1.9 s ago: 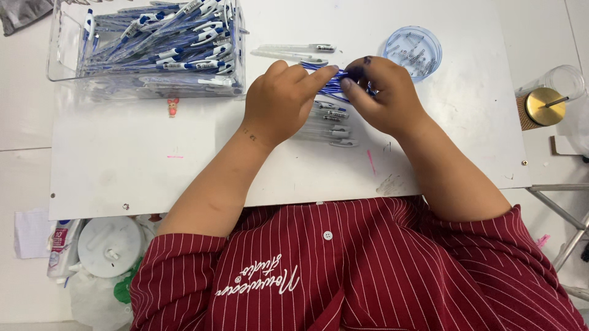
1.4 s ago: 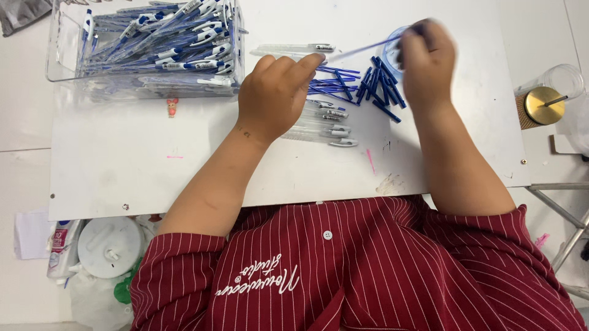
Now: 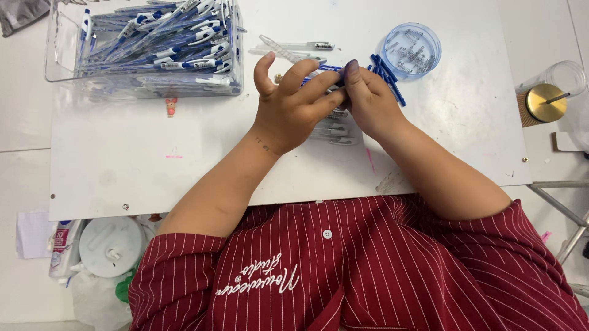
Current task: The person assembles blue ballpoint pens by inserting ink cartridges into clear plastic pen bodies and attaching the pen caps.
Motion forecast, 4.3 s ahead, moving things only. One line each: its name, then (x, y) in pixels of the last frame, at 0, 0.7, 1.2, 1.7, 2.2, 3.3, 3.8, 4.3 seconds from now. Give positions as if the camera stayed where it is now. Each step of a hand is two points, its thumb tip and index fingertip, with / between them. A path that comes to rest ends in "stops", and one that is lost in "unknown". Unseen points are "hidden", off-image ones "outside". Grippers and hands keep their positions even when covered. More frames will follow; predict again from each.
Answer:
clear pen with white clip: (294, 61) (308, 72) (297, 69) (303, 78) (303, 99) (298, 97) hidden hidden
left hand: (323, 80)/(337, 93) (319, 79)/(343, 85) (308, 77)/(334, 75) (311, 83)/(337, 76) (333, 114)/(337, 98) (221, 18)/(208, 62) (333, 106)/(333, 66) (328, 90)/(335, 67)
right hand: (350, 62)/(343, 92) (347, 66)/(344, 82) (347, 71)/(335, 70) (357, 67)/(349, 52) (432, 40)/(422, 33) (401, 36)/(416, 21) (338, 94)/(327, 86) (337, 89)/(335, 90)

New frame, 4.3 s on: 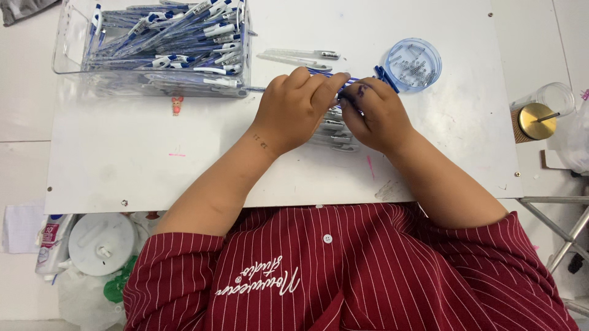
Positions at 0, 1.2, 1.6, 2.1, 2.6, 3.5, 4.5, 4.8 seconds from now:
clear pen with white clip: (299, 95) (293, 88) (308, 77) (290, 84) (282, 66) (305, 85) (300, 102) (300, 102)
left hand: (335, 96)/(344, 74) (321, 95)/(330, 91) (327, 92)/(337, 110) (316, 87)/(339, 91) (288, 70)/(316, 59) (332, 94)/(350, 97) (251, 35)/(222, 82) (248, 33)/(222, 74)
right hand: (343, 96)/(342, 97) (371, 81)/(382, 96) (352, 74)/(358, 113) (351, 77)/(370, 98) (355, 83)/(368, 91) (364, 61)/(346, 92) (393, 60)/(410, 78) (391, 56)/(409, 55)

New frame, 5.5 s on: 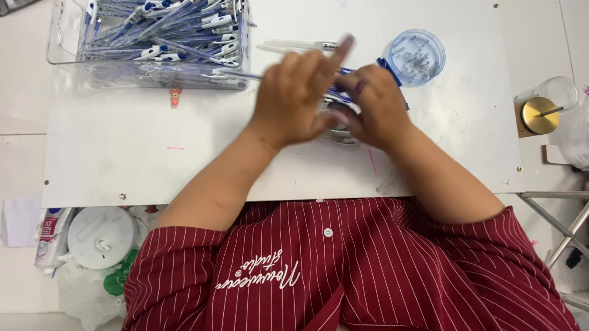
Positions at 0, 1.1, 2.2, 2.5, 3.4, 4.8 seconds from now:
clear pen with white clip: (290, 84) (319, 76) (295, 68) (289, 57) (317, 77) (305, 96)
left hand: (350, 124)/(347, 43) (326, 89)/(354, 70) (305, 78)/(333, 58) (307, 69)/(325, 51) (327, 79)/(349, 87) (326, 109)/(335, 101)
right hand: (334, 114)/(336, 80) (370, 67)/(370, 81) (388, 52)/(384, 54) (383, 58)/(377, 57) (357, 63)/(352, 91) (409, 34)/(431, 59)

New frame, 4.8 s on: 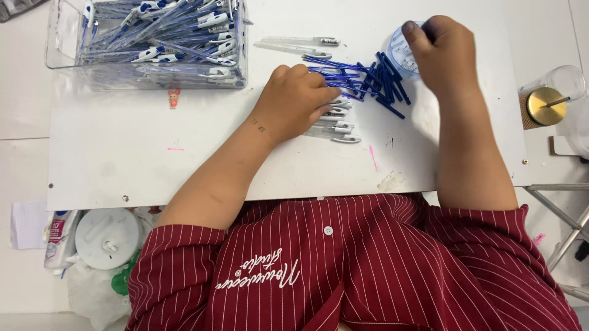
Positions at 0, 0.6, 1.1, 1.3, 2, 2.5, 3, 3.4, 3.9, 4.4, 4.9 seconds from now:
clear pen with white clip: hidden hidden hidden hidden hidden (290, 88) (296, 89) (299, 91) (285, 79) (293, 87) (283, 76)
left hand: (325, 106)/(333, 98) (252, 30)/(224, 58) (249, 28)/(218, 70) (241, 16)/(209, 58) (256, 29)/(229, 57) (343, 106)/(334, 74) (328, 88)/(344, 72) (328, 85)/(349, 74) (306, 76)/(333, 63) (313, 88)/(338, 75) (307, 68)/(326, 62)
right hand: (408, 26)/(432, 51) (411, 37)/(434, 61) (412, 31)/(435, 56) (414, 23)/(430, 33) (396, 29)/(400, 21) (335, 98)/(336, 91) (348, 90)/(346, 88) (367, 72)/(365, 79) (404, 52)/(405, 63) (348, 81)/(352, 85) (409, 38)/(406, 45)

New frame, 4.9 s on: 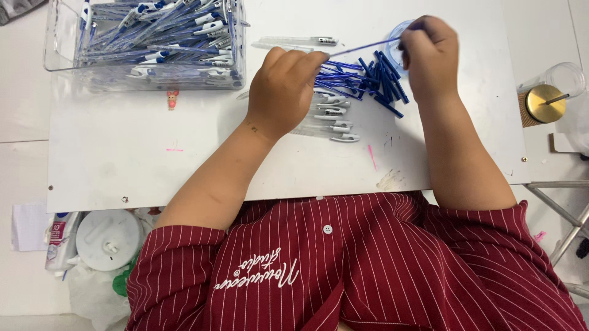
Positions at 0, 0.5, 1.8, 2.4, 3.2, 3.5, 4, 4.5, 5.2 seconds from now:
clear pen with white clip: (282, 76) (285, 77) (306, 95) (302, 94) (302, 94) hidden hidden hidden hidden
clear pen with white clip: hidden hidden hidden hidden hidden (285, 87) (296, 90) (293, 90) (286, 69)
thin blue ink refill: (366, 46) (350, 74) hidden hidden hidden hidden hidden hidden hidden
left hand: (305, 68)/(324, 62) (316, 73)/(334, 73) (335, 107)/(339, 89) (246, 33)/(220, 72) (244, 30)/outside (342, 131)/(342, 54) (353, 106)/(344, 54) (320, 83)/(339, 75) (299, 63)/(327, 54)
right hand: (407, 37)/(404, 44) (373, 41)/(376, 72) (402, 37)/(410, 54) (397, 41)/(415, 61) (386, 38)/(399, 18) (328, 104)/(329, 81) (339, 100)/(338, 88) (346, 87)/(348, 88) (397, 59)/(411, 70)

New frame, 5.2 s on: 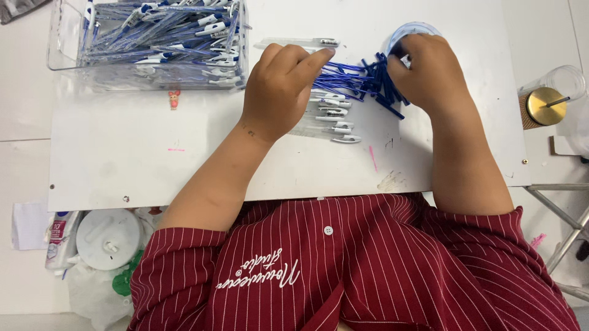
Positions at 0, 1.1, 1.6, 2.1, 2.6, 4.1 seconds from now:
clear pen with white clip: (287, 67) (298, 75) (281, 75) (285, 60) (298, 74) (302, 92)
left hand: (300, 62)/(329, 52) (322, 78)/(342, 89) (303, 70)/(330, 71) (302, 59)/(328, 44) (329, 80)/(341, 95) (245, 27)/(218, 74)
right hand: (398, 59)/(412, 69) (355, 62)/(343, 95) (355, 71)/(375, 88) (345, 73)/(359, 67) (358, 62)/(345, 102) (383, 48)/(399, 63)

